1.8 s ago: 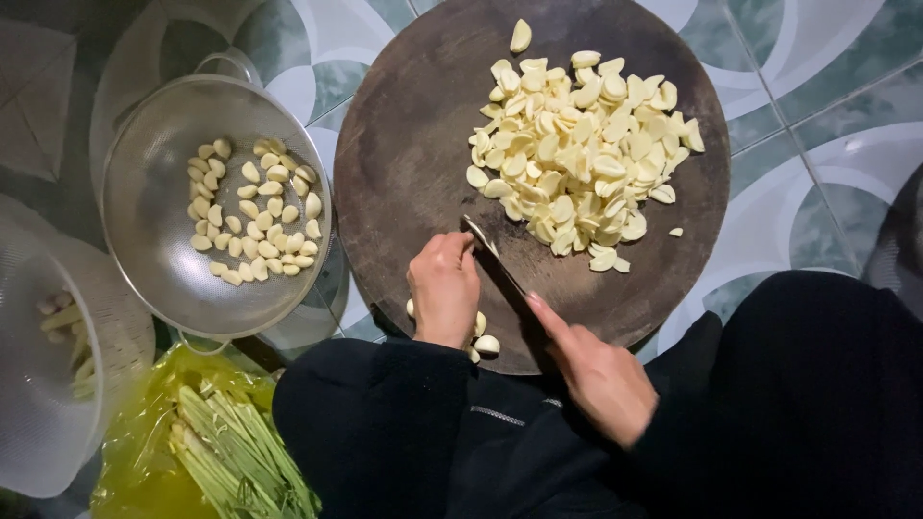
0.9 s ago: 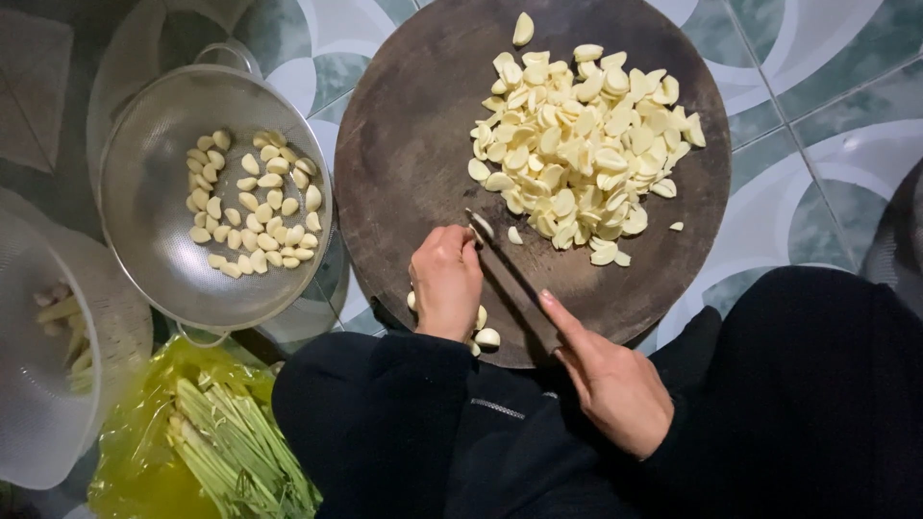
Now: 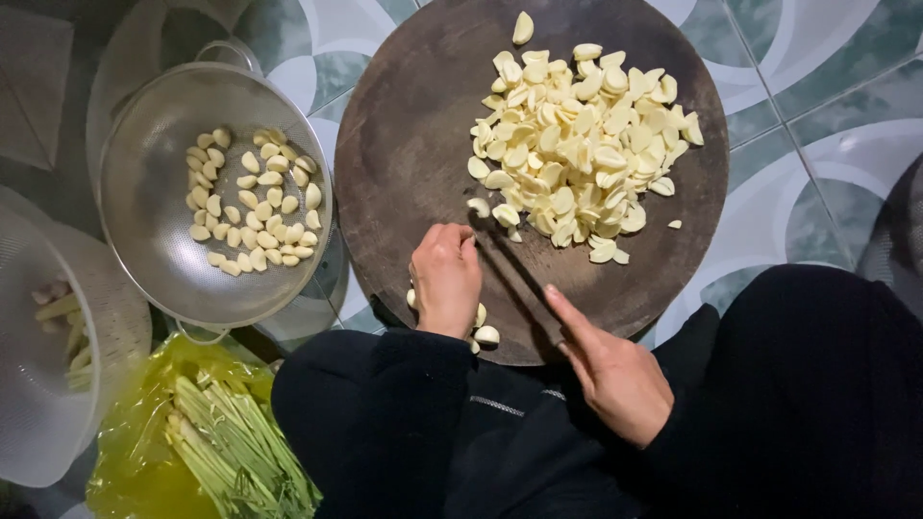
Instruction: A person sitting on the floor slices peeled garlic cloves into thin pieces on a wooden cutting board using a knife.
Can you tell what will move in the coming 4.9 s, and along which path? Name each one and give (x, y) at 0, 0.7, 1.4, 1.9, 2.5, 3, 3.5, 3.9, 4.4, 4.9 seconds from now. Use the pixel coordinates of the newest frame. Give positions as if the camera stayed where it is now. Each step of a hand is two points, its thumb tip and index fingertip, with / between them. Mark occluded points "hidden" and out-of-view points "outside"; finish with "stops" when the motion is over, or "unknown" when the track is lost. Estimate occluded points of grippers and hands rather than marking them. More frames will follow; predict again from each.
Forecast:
kitchen knife: (525, 277) (538, 282) (548, 293) (548, 293) (548, 293) (548, 293) (548, 293) (566, 294) (521, 296) (532, 256)
peeled garlic clove: (472, 231) (476, 235) (529, 228) (537, 234) (537, 231) (546, 241) hidden hidden hidden hidden
peeled garlic clove: hidden hidden hidden hidden hidden hidden hidden (399, 278) (399, 278) (444, 223)
left hand: (463, 244)/(467, 236) (469, 245)/(468, 233) (519, 245)/(521, 236) (532, 245)/(536, 236) (535, 247)/(539, 246) (514, 245)/(516, 236) (502, 261)/(505, 256) (170, 400)/(159, 407) (357, 301)/(371, 279) (450, 232)/(442, 220)
right hand: (564, 353)/(551, 289) (582, 361)/(568, 299) (565, 263)/(550, 251) (536, 247)/(538, 222) (547, 237)/(541, 230) (553, 247)/(552, 246) (554, 292)/(554, 279) (608, 362)/(622, 318) (567, 348)/(573, 315) (565, 320)/(570, 287)

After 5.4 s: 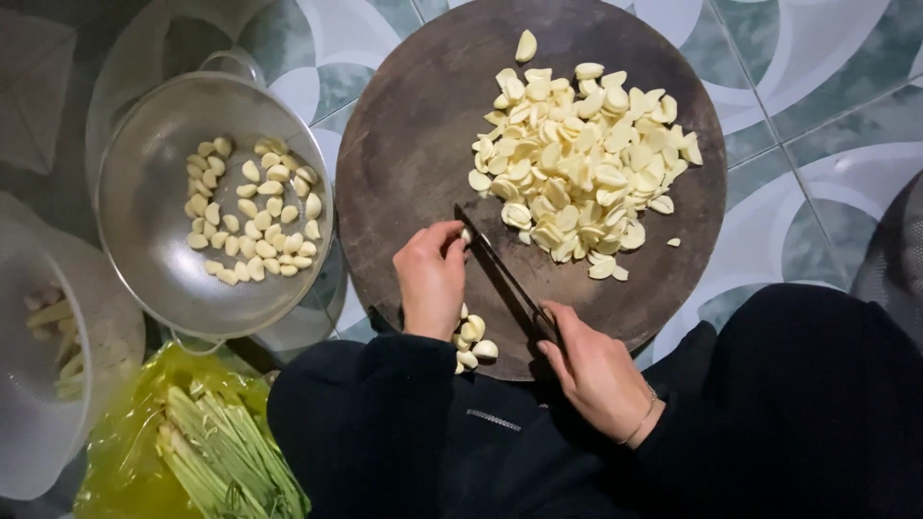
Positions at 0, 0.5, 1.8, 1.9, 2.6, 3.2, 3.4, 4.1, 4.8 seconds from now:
kitchen knife: (513, 284) (511, 273) (513, 281) (523, 281) (513, 276) (536, 283) (554, 282) (500, 241) (500, 241)
peeled garlic clove: (464, 235) (466, 232) (467, 233) (466, 234) (464, 236) (464, 236) (470, 227) (515, 228) (518, 235)
left hand: (458, 246)/(461, 228) (453, 246)/(461, 230) (452, 247)/(459, 235) (454, 247)/(459, 238) (455, 248)/(457, 241) (458, 246)/(460, 227) (475, 231)/(469, 225) (520, 241)/(513, 227) (520, 245)/(520, 221)
right hand: (547, 349)/(545, 305) (556, 360)/(540, 295) (559, 364)/(541, 307) (565, 366)/(547, 307) (565, 372)/(543, 308) (592, 389)/(573, 321) (596, 367)/(587, 302) (527, 250)/(518, 237) (534, 250)/(531, 239)

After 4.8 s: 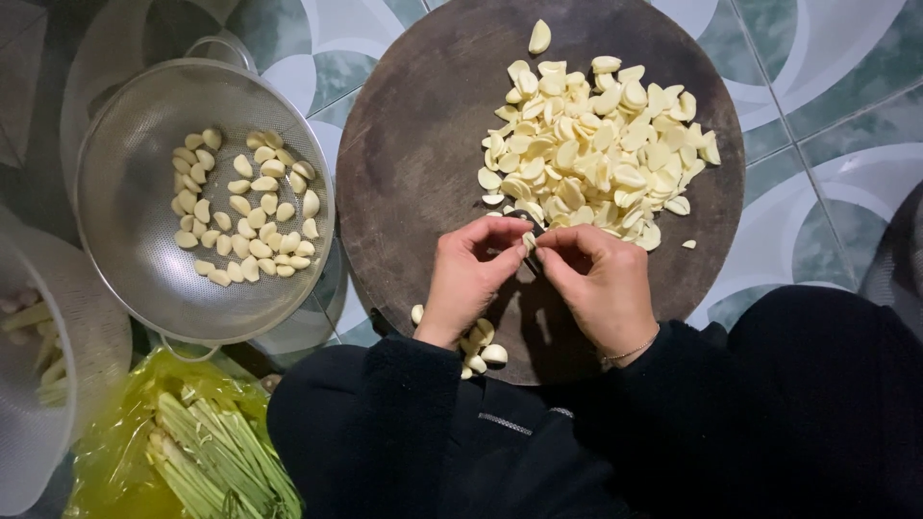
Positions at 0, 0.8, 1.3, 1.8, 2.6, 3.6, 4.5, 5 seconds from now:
kitchen knife: (537, 267) (537, 267) (537, 267) (537, 267) (537, 267) (559, 310) (572, 262) (545, 283)
peeled garlic clove: (529, 242) (528, 253) (529, 257) (539, 261) hidden hidden hidden hidden
peeled garlic clove: hidden hidden hidden hidden (409, 321) (409, 321) (467, 216) (482, 216)
left hand: (529, 252)/(529, 227) (530, 267)/(537, 248) (533, 269)/(533, 253) (526, 274)/(532, 259) (515, 246)/(523, 221) (193, 459)/(178, 425) (468, 219)/(463, 211) (465, 222)/(473, 213)
right hand: (544, 257)/(541, 246) (541, 259)/(544, 258) (545, 261)/(545, 264) (554, 260)/(555, 260) (576, 262)/(577, 256) (608, 358)/(614, 328) (604, 325)/(602, 277) (569, 346)/(562, 304)

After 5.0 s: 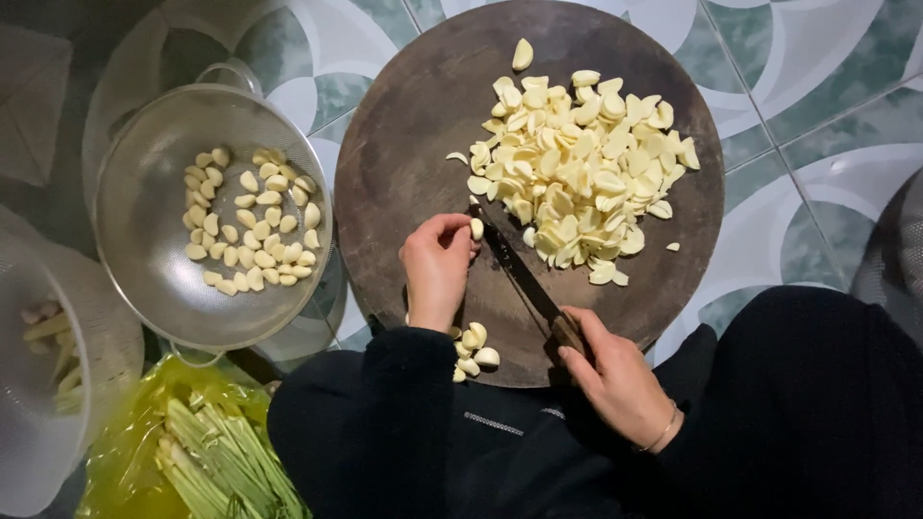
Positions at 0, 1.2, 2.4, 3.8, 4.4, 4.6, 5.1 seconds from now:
kitchen knife: (534, 291) (512, 263) (522, 278) (534, 309) stops
peeled garlic clove: (476, 228) (484, 229) (479, 231) (511, 209) (537, 225) (540, 231) (542, 231)
left hand: (464, 234)/(471, 225) (470, 241)/(471, 228) (468, 243)/(470, 237) (513, 216)/(509, 217) (538, 243)/(537, 235) stops
right hand: (567, 353)/(560, 312) (555, 340)/(539, 282) (570, 363)/(555, 302) (580, 322)/(579, 298) (543, 249)/(549, 233) (553, 245)/(556, 235) (563, 238)/(556, 235)

